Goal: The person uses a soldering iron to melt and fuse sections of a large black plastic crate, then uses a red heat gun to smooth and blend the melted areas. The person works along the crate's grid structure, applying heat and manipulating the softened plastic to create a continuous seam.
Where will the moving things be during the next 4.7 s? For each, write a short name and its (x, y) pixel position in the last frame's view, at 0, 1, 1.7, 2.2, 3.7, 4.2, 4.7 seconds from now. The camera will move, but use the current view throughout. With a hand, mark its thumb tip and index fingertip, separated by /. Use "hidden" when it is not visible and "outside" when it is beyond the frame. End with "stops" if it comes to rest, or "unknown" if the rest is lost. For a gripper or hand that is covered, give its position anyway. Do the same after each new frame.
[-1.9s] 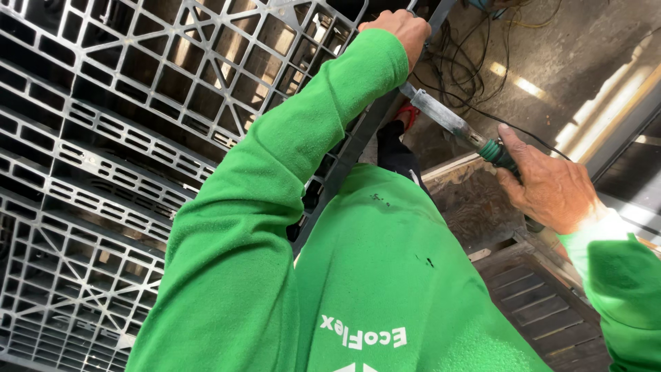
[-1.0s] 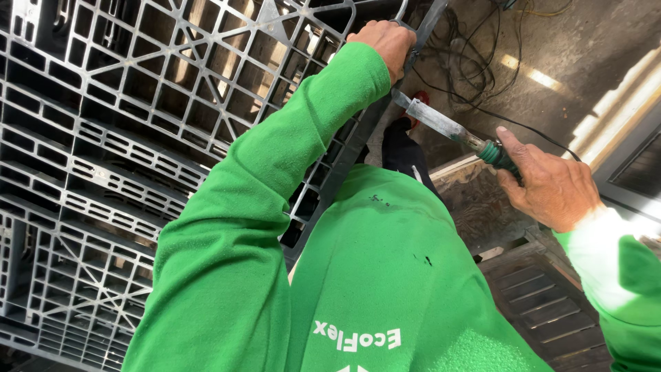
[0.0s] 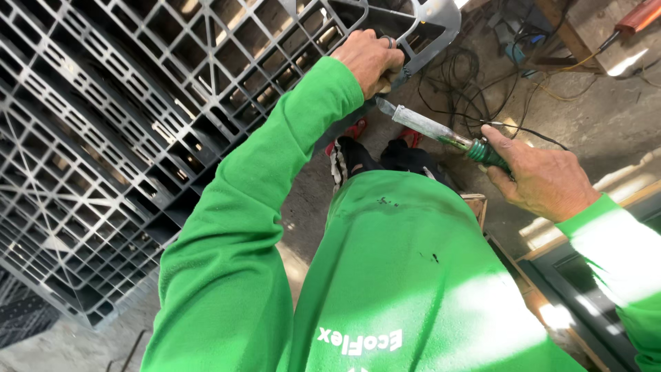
green-handled soldering iron: (465, 145) (453, 170) (459, 165) (462, 152) (555, 61) (493, 53) (477, 47)
left hand: (384, 90)/(387, 77) (391, 79)/(395, 71) (396, 83)/(404, 68) (386, 83)/(387, 49) (445, 154)/(446, 143) (415, 146)/(418, 139) (409, 146)/(408, 142)
right hand: (491, 173)/(488, 128) (464, 201)/(473, 158) (470, 193)/(480, 149) (480, 179)/(478, 132) (620, 48)/(566, 47) (530, 39)/(515, 27) (514, 30)/(498, 29)

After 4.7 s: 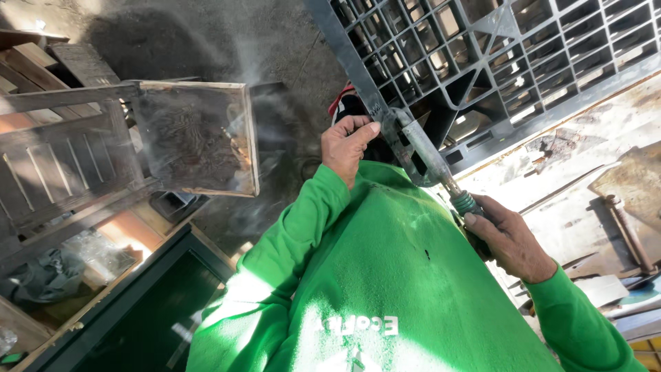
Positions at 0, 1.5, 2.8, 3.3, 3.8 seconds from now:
green-handled soldering iron: (454, 190) (464, 172) (465, 192) (455, 205) (454, 207)
left hand: (375, 127)/(374, 124) (395, 111)/(394, 107) (393, 117)/(416, 61) (412, 116)/(451, 54) (404, 119)/(446, 49)
right hand: (470, 216)/(458, 202) (479, 199)/(475, 196) (466, 215)/(473, 195) (453, 231)/(464, 210) (456, 231)/(450, 221)

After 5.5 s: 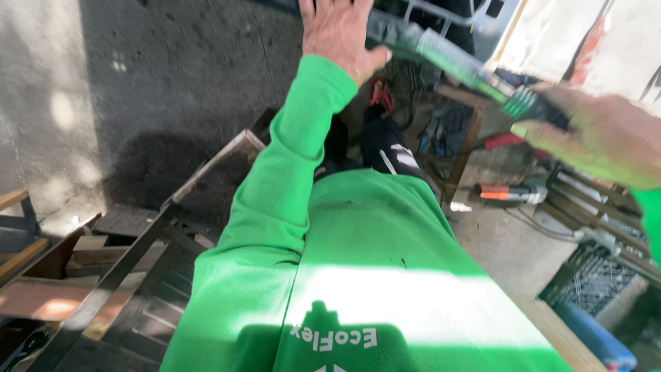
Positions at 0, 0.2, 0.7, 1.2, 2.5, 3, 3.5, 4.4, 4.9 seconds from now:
green-handled soldering iron: (506, 95) (502, 116) (488, 118) (485, 118) (471, 116) (476, 119) (475, 117) (478, 138) (478, 140)
left hand: (380, 53)/outside (385, 66)/outside (364, 94)/(345, 11) (360, 111)/(338, 28) (356, 112)/(336, 34) (353, 113)/(331, 33) (353, 114)/(332, 36) (351, 129)/(331, 49) (354, 132)/(333, 52)
right hand: (523, 138)/(536, 99) (523, 144)/(515, 120) (516, 144)/(508, 128) (512, 138)/(507, 123) (502, 139)/(501, 119) (502, 135)/(500, 130) (505, 135)/(506, 123) (508, 151)/(489, 153) (508, 152)/(492, 155)

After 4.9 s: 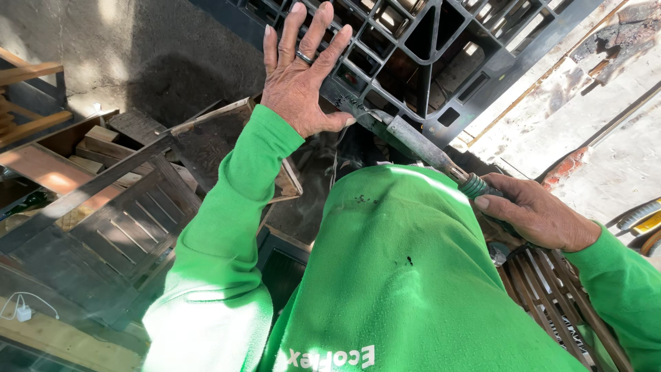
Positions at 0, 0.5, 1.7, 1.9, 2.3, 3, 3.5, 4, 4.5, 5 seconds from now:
green-handled soldering iron: (462, 178) (462, 177) (458, 183) (452, 186) (433, 189) (419, 195) (427, 198) (376, 303) (392, 289) (440, 306)
red heat gun: (497, 211) (497, 211) (497, 211) (497, 211) (497, 211) (497, 211) (497, 211) (497, 211) (623, 233) (573, 257)
left hand: (350, 121)/(350, 35) (349, 122)/(349, 37) (345, 117)/(350, 34) (346, 116)/(347, 32) (341, 106)/(349, 18) (325, 90)/(358, 30) (364, 156)/(368, 147) (366, 115)/(377, 105) (505, 186)/(516, 162) (469, 226)/(466, 221)
right hand: (481, 202)/(469, 196) (476, 202)/(470, 197) (469, 207)/(465, 206) (461, 211)/(459, 203) (435, 220)/(442, 203) (381, 218)/(395, 196) (401, 204)/(406, 189) (359, 295)/(368, 297) (385, 281)/(383, 276) (429, 299)/(430, 293)

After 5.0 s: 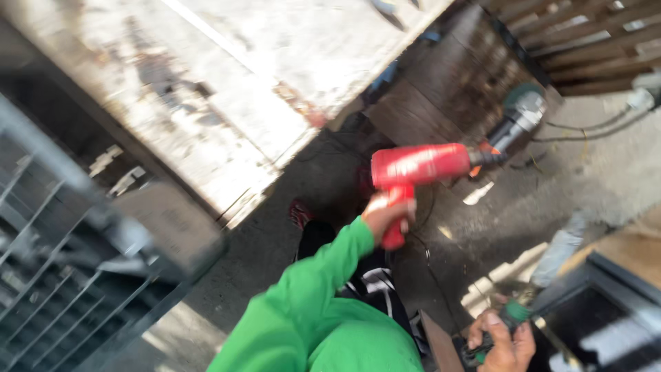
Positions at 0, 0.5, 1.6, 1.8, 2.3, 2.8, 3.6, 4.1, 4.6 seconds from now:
green-handled soldering iron: (527, 298) (511, 258) (196, 259) (183, 264) (113, 247) (106, 269) (103, 248) stops
red heat gun: (418, 168) outside outside outside outside outside outside outside outside
left hand: (411, 208)/(410, 203) (383, 282)/(382, 274) outside outside outside outside outside outside outside
right hand: (491, 317)/(498, 296) (471, 272)/(479, 254) (219, 280)/(209, 262) (210, 279)/(191, 261) (154, 253)/(123, 245) (140, 266)/(101, 260) (136, 247)/(103, 240) (135, 247)/(105, 250) (132, 250)/(103, 249)

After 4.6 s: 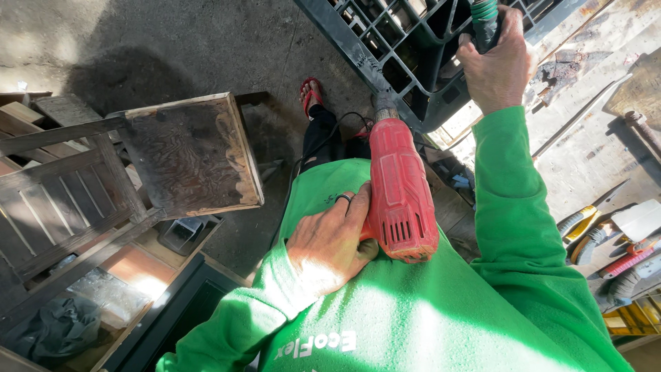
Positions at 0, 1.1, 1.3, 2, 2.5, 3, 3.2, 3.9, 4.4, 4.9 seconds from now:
green-handled soldering iron: (483, 10) (477, 10) (473, 41) (465, 96) (466, 108) (470, 136) (469, 153) (443, 180) (440, 195) (437, 194)
red heat gun: (400, 186) (403, 183) (407, 188) (414, 191) (416, 197) (419, 194) (418, 193) (409, 152) (435, 140) (426, 122)
left hand: (373, 246)/(364, 182) (380, 242)/(369, 183) (384, 244)/(370, 187) (390, 249)/(382, 186) (388, 253)/(384, 189) (377, 244)/(389, 186) (387, 248)/(392, 184) (382, 215)/(398, 185) (412, 192)/(436, 155) (395, 174)/(420, 135)
right hand: (465, 43)/(487, 16) (466, 47)/(480, 22) (463, 73)/(480, 53) (454, 127)/(475, 103) (455, 138)/(476, 116) (446, 167)/(472, 152) (440, 188)/(463, 170) (424, 205)/(438, 187) (421, 214)/(431, 203) (420, 217)/(434, 200)

